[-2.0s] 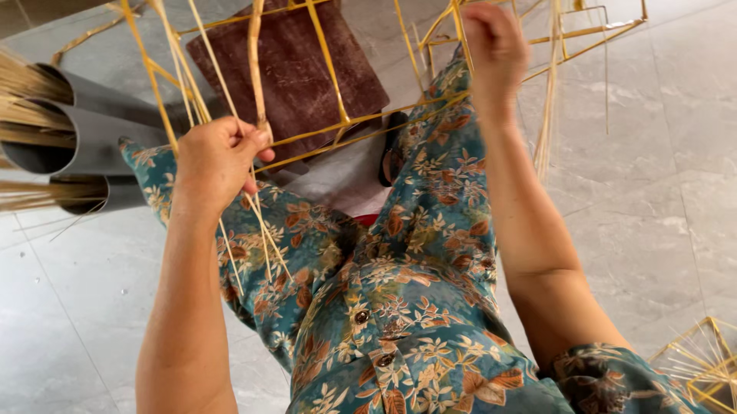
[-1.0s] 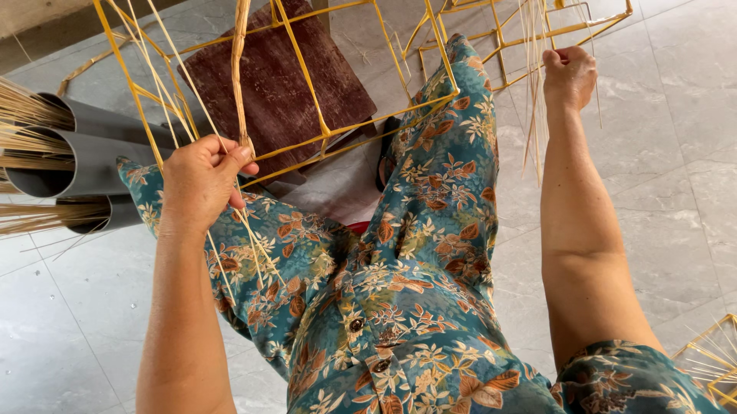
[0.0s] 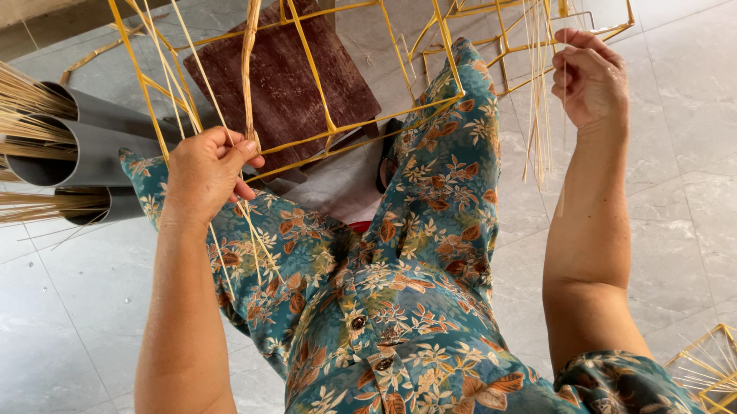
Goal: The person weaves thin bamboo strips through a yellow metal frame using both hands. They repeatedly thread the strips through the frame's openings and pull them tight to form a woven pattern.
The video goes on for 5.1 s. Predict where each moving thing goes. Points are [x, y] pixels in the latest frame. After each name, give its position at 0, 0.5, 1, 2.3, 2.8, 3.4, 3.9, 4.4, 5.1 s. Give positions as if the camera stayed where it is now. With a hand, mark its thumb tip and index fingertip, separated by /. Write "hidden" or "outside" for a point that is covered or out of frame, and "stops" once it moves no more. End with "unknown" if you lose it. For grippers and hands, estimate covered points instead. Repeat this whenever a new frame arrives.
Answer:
yellow metal frame: [297, 71] [309, 83] [318, 91] [313, 104] [319, 87] [316, 88] stops
wide tan binding strip: [248, 67] [250, 83] [253, 88] [250, 103] [255, 80] [299, 150] [332, 97] [253, 90] [316, 153]
thin bamboo strip: [564, 115] [530, 99] hidden [272, 201] [270, 186] [284, 192] [269, 200] stops
left hand: [254, 141]/[254, 149] [256, 135]/[256, 141] [256, 129]/[254, 132] [248, 128]/[238, 121] [250, 132]/[265, 124] [254, 132]/[262, 138] [269, 140]/[257, 135] [263, 123]/[261, 143] [252, 124]/[256, 129]
right hand: [567, 51]/[567, 40] [545, 12]/[548, 20] unknown

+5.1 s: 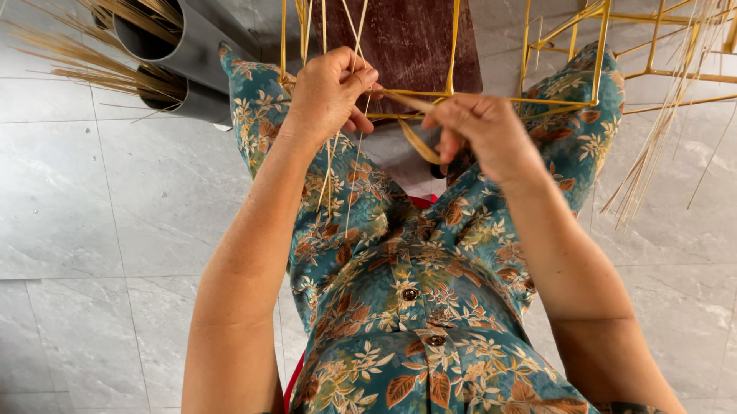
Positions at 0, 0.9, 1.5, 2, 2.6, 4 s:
yellow metal frame: [444, 51] [444, 53] [446, 43] [432, 22] [427, 19] [447, 51]
wide tan binding strip: [420, 121] [455, 42] [490, 15] [413, 0] outside [394, 30]
thin bamboo strip: [358, 147] [363, 162] [354, 144] [360, 49] [356, 40] [375, 28]
thin bamboo strip: [712, 159] [712, 159] [712, 159] [712, 159] [712, 159] [461, 50]
left hand: [372, 71]/[371, 77] [370, 106]/[361, 84] [382, 80]/[378, 70] [383, 86]/[378, 101] [381, 88]/[377, 100] [384, 79]/[378, 86]
right hand: [438, 107]/[428, 121] [453, 6]/[414, 18] outside/[411, 6] [593, 56]/[579, 47] [729, 110]/outside outside/[523, 10]

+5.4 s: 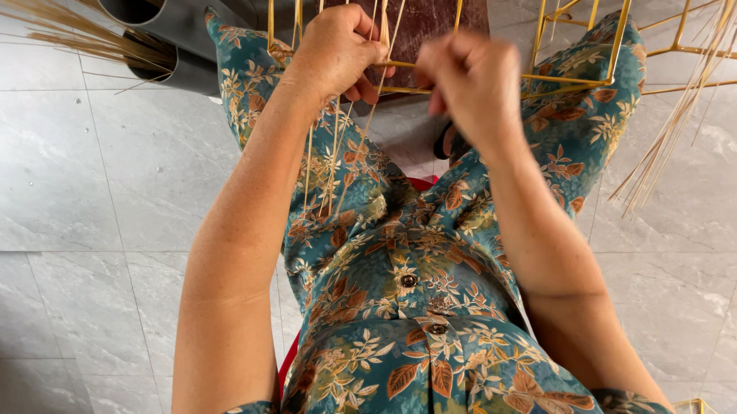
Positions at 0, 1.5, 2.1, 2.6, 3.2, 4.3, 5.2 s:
yellow metal frame: [447, 37] [446, 31] [444, 25] [445, 25] [449, 22] [399, 10] outside
wide tan binding strip: [383, 29] [397, 100] [410, 10] [398, 9] [498, 132] outside outside
thin bamboo strip: [344, 127] [338, 130] [343, 132] [348, 128] [331, 150] [347, 34] [348, 26]
thin bamboo strip: [385, 75] [371, 120] [377, 122] [374, 120] [376, 117] [369, 43] [375, 30]
left hand: [383, 44]/[378, 43] [381, 41]/[381, 60] [391, 55]/[379, 57] [387, 50]/[386, 64] [375, 36]/[386, 11] [375, 90]/[372, 97] [375, 94]/[373, 101]
right hand: [429, 51]/[423, 66] [399, 85]/[390, 92] outside/[455, 14] [392, 92]/[396, 62] [477, 80]/[454, 89] [435, 86]/[439, 75] [726, 74]/[724, 77]

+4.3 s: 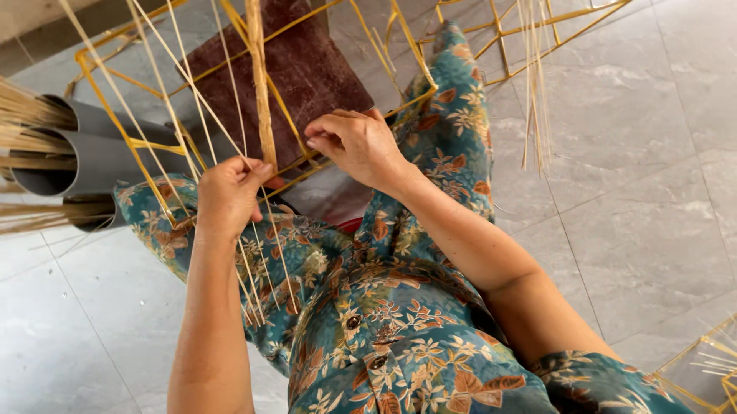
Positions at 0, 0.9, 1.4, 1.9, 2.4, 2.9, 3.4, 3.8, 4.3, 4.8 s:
thin bamboo strip: hidden hidden hidden hidden hidden [551, 14] [579, 67] [566, 105] [572, 146] [584, 123]
right hand: [312, 142]/[312, 133] [558, 32]/[560, 34] [574, 40]/[568, 39] [563, 90]/[561, 91] [558, 25]/[556, 22] [547, 25]/[553, 27] [568, 30]/[566, 31] [572, 64]/[568, 67] [588, 94]/[579, 93] [592, 42]/[587, 51]

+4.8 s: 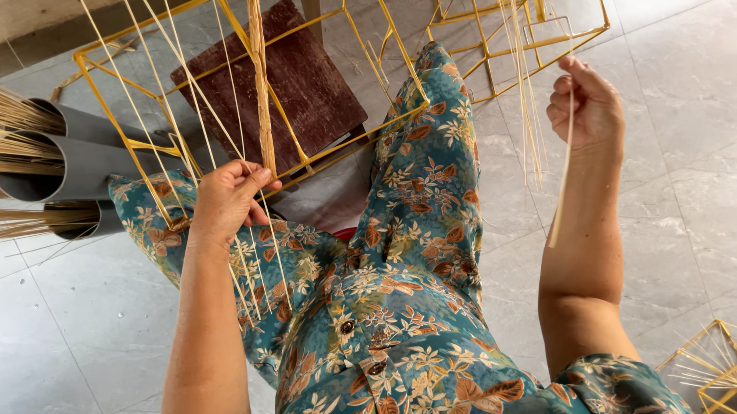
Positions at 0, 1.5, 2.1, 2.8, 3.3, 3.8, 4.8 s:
yellow metal frame: [256, 94] [292, 125] [299, 134] [298, 130] [297, 126] [297, 122] [294, 120]
wide tan binding strip: [261, 85] [271, 126] [273, 137] [270, 133] [267, 127] [268, 121] [283, 111]
thin bamboo strip: [225, 133] [257, 240] [258, 241] [257, 244] [257, 244] [257, 244] [263, 256]
thin bamboo strip: [241, 132] [280, 237] [281, 236] [280, 235] [279, 234] [279, 230] [278, 240]
thin bamboo strip: [569, 138] [290, 158] [295, 204] [298, 206] [298, 205] [297, 205] [302, 209]
left hand: [265, 169]/[270, 176] [271, 159]/[272, 161] [272, 161]/[263, 151] [272, 162]/[273, 144] [269, 159]/[280, 146] [271, 164]/[283, 159] [289, 161]/[280, 166]
right hand: [576, 62]/[571, 70] [284, 67]/[284, 81] [292, 196]/[299, 206] [300, 192]/[290, 189] [295, 178]/[285, 152] [293, 185]/[284, 154] [332, 98]/[302, 122]

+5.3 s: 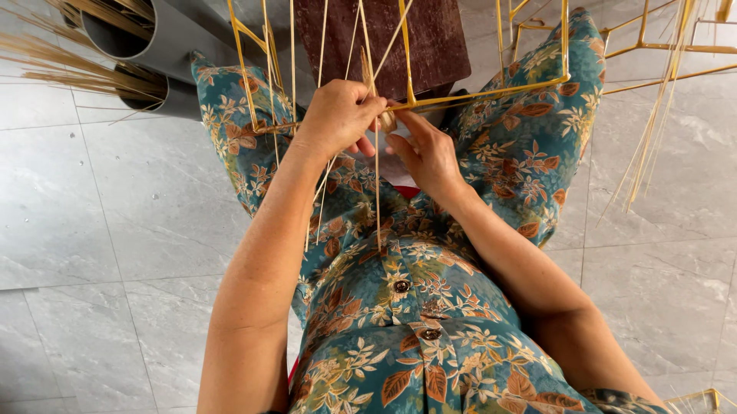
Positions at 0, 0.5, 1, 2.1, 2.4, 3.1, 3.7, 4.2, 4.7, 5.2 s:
yellow metal frame: [405, 58] [407, 57] [399, 49] [378, 16] [380, 15] [382, 13] [378, 14] stops
wide tan binding strip: [380, 103] [455, 142] [441, 125] outside outside outside outside outside outside outside
thin bamboo strip: [377, 161] [383, 155] [373, 173] [347, 171] [347, 174] stops
thin bamboo strip: hidden hidden hidden [671, 59] [672, 51] [692, 49] [723, 60] [704, 127] [686, 120] hidden
left hand: [382, 101]/[378, 116] [376, 119]/[375, 96] [371, 98]/[371, 72] [373, 95]/[372, 110] stops
right hand: [393, 137]/[396, 109] [434, 106]/[416, 116] [427, 56]/[394, 76] [664, 76]/[672, 78] [662, 70]/[667, 76] [682, 78]/[684, 80] [707, 81]/[707, 81] outside [718, 78]/[710, 73] [612, 45]/[642, 42]

